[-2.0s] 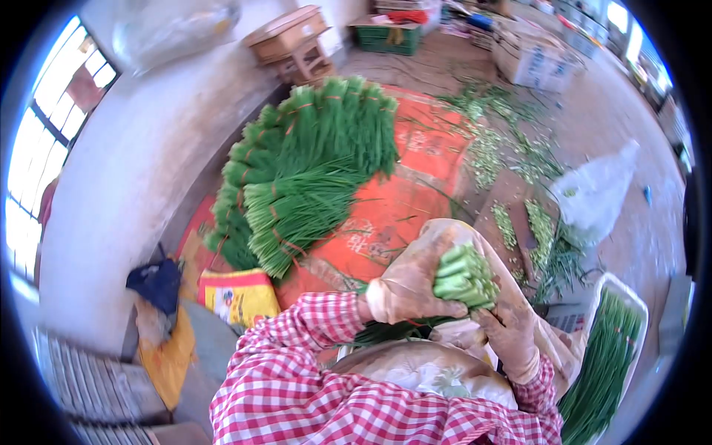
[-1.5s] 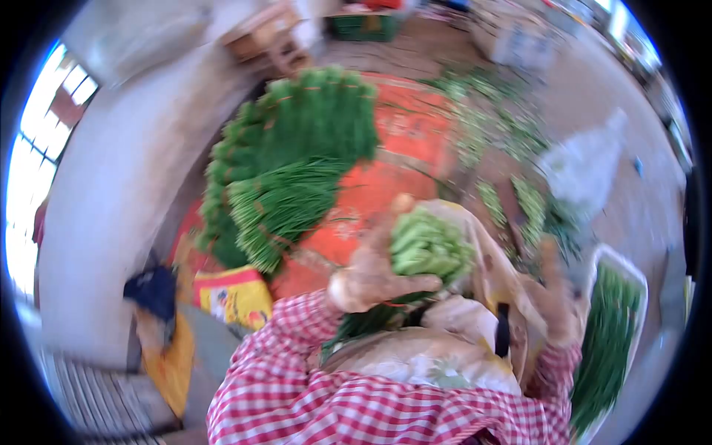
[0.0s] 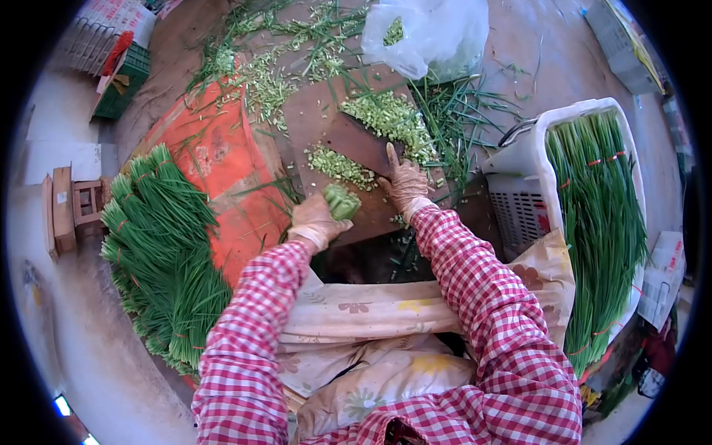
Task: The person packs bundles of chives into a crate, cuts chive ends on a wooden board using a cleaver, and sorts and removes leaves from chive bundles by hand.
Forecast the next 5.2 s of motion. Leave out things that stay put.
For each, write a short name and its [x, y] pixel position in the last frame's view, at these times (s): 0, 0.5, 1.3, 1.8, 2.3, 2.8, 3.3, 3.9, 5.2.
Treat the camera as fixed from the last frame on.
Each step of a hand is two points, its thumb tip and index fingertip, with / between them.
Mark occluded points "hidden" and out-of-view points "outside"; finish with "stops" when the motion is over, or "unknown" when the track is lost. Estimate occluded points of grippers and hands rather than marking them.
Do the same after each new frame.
chive bundle with red tie: [323, 220] [327, 215] [329, 224] [327, 220] [328, 226] [330, 218] [287, 277] [382, 328] [332, 419]
cleaver: [360, 145] [360, 143] [352, 192] [349, 193] [328, 180] [335, 174] [359, 195] stops
left hand: [347, 226]/[322, 194] [358, 219]/[330, 198] [359, 216]/[332, 205] [358, 219]/[331, 203] [355, 218]/[333, 200] [353, 224]/[330, 208] [398, 310]/[426, 258] [300, 421]/[324, 391] [314, 441]/[305, 404]
right hand: [381, 180]/[391, 143] [398, 195]/[400, 178] [411, 236]/[418, 234] [409, 236]/[418, 233] [393, 219]/[402, 215] [375, 197]/[384, 195] [398, 225]/[366, 215] [459, 347]/[386, 346] [410, 404]/[395, 383]

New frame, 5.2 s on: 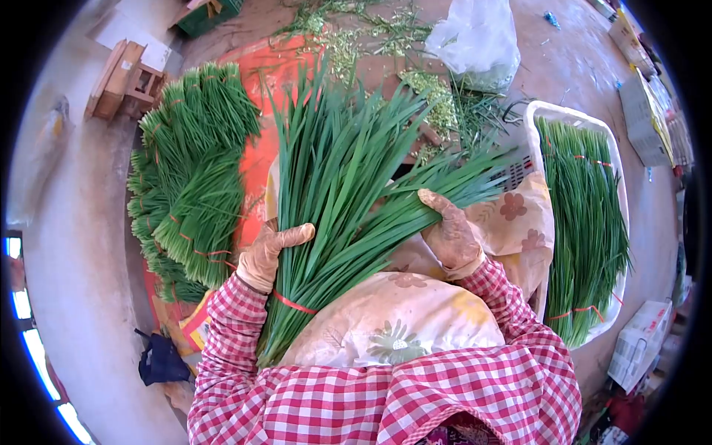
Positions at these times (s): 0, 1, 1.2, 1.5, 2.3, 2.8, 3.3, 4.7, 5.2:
chive bundle with red tie: [339, 211] [359, 219] [356, 216] [342, 203] [341, 213] [326, 199] [408, 194] [323, 145] [382, 125]
left hand: [310, 230]/[315, 203] [323, 229]/[325, 213] [317, 236]/[316, 214] [319, 233]/[311, 206] [319, 241]/[311, 216] [304, 213]/[303, 188] [382, 260]/[373, 237] [296, 110]/[314, 118] [370, 61]/[382, 67]
right hand: [420, 199]/[408, 186] [393, 258]/[398, 234] [390, 268]/[397, 243] [357, 226]/[379, 197] [361, 258]/[367, 182] [379, 270]/[389, 216] [386, 209]/[390, 179] [447, 118]/[466, 80] [365, 176]/[370, 150]

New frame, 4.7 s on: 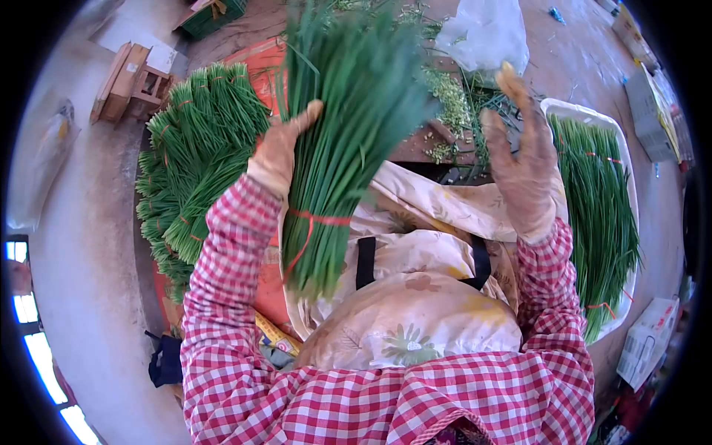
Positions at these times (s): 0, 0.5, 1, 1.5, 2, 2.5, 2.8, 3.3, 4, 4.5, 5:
chive bundle with red tie: [339, 145] [408, 126] [427, 135] [410, 142] [373, 134] [392, 114] [402, 101] [632, 237] [585, 186] stops
left hand: [317, 108]/[335, 117] [392, 59]/[403, 65] [393, 104]/[423, 109] [378, 82]/[391, 81] [302, 103]/[341, 76] [352, 78]/[383, 70] [448, 68]/[466, 78] [610, 120]/[616, 142] [487, 30]/[494, 57] [246, 143]/[278, 135] [343, 296]/[342, 291]
right hand: [475, 118]/[493, 81] [390, 176]/[392, 150] [438, 156]/[422, 151] [465, 183]/[436, 185] [574, 174]/[551, 160] [611, 188]/[608, 143] [421, 175]/[447, 104] [633, 296]/[652, 253] [606, 290]/[621, 278] [607, 280]/[622, 271] [599, 226]/[615, 215]

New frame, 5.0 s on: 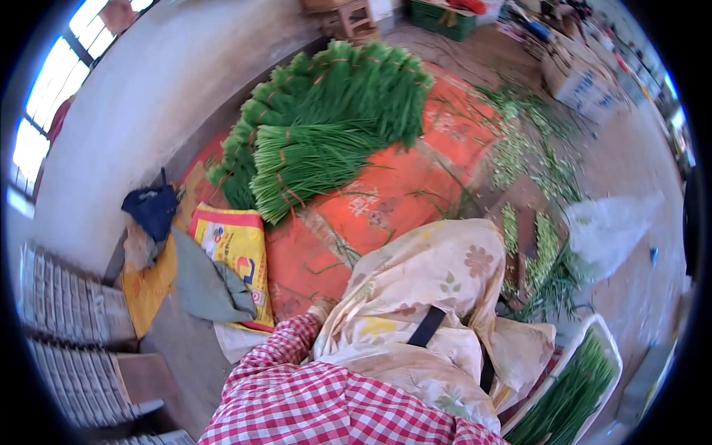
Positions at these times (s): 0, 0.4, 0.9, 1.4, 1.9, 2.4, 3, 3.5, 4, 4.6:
chive bundle with red tie: [314, 142] [314, 142] [315, 135] [316, 137] [325, 154] [361, 120] [445, 214] [461, 248] [484, 261] [472, 285]
left hand: [342, 311]/[343, 306] [347, 284]/[346, 289] [299, 143]/[295, 142] [300, 134]/[286, 121] [304, 169]/[307, 142] [337, 136]/[348, 136] [398, 227]/[413, 211] [416, 244]/[432, 249] [463, 269]/[475, 251] [461, 288]/[470, 271]
right hand: [550, 425]/[566, 427] [564, 336]/[583, 328] [518, 316]/[527, 301] [503, 308]/[513, 303] [493, 320]/[499, 316] [520, 277]/[524, 271] [468, 239]/[476, 221] [555, 322]/[552, 311] [527, 320]/[542, 301] [487, 321]/[492, 318]

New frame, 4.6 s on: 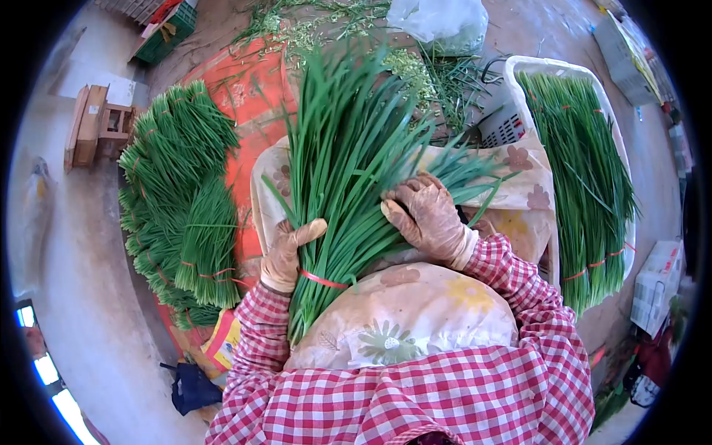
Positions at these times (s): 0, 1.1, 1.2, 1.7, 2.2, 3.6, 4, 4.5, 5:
chive bundle with red tie: [345, 195] [285, 155] [279, 169] [259, 172] [253, 167] [278, 143] [296, 108] [334, 210] [350, 200]
left hand: [318, 225]/[320, 195] [250, 132]/[292, 107] [257, 123]/[296, 102] [254, 155]/[278, 125] [251, 145]/[275, 119] [245, 129]/[302, 102] [268, 125]/[274, 112] [320, 226]/[302, 181] [324, 223]/[288, 184]
right hand: [386, 209]/[394, 195] [347, 270]/[314, 204] [373, 244]/[344, 204] [360, 254]/[360, 197] [333, 234]/[349, 205] [352, 197]/[356, 182] [373, 244]/[363, 198] [399, 231]/[412, 221] [411, 216]/[415, 199]

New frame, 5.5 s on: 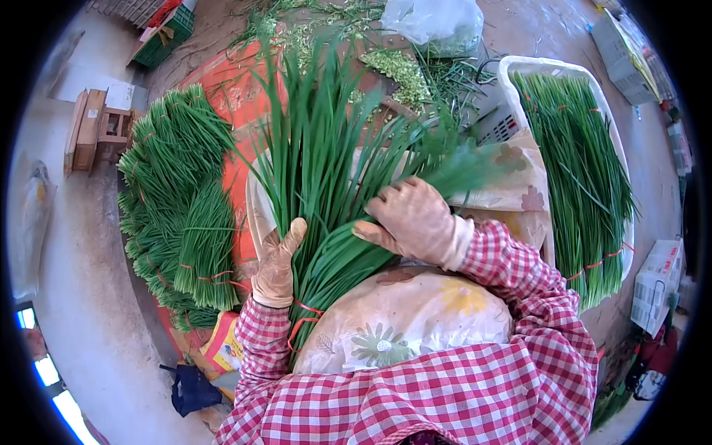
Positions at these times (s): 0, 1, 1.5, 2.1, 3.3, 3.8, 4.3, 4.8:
chive bundle with red tie: [332, 206] [330, 132] [333, 129] [309, 128] [315, 150] [322, 146] [321, 145] [313, 166]
yellowed chive leaf: hidden hidden hidden hidden hidden hidden [412, 51] [500, 174]
left hand: [305, 223]/[278, 184] [325, 165]/[310, 148] [310, 184]/[286, 148] [289, 159]/[291, 143] [306, 195]/[290, 177] [318, 201]/[295, 175] [312, 195]/[296, 174] [300, 186]/[290, 173]
right hand: [358, 232]/[388, 216] [313, 232]/[315, 180] [307, 235]/[324, 170] [303, 217]/[303, 186] [385, 181]/[384, 189] [334, 103]/[352, 137] [375, 73]/[374, 105] [388, 149]/[385, 133]

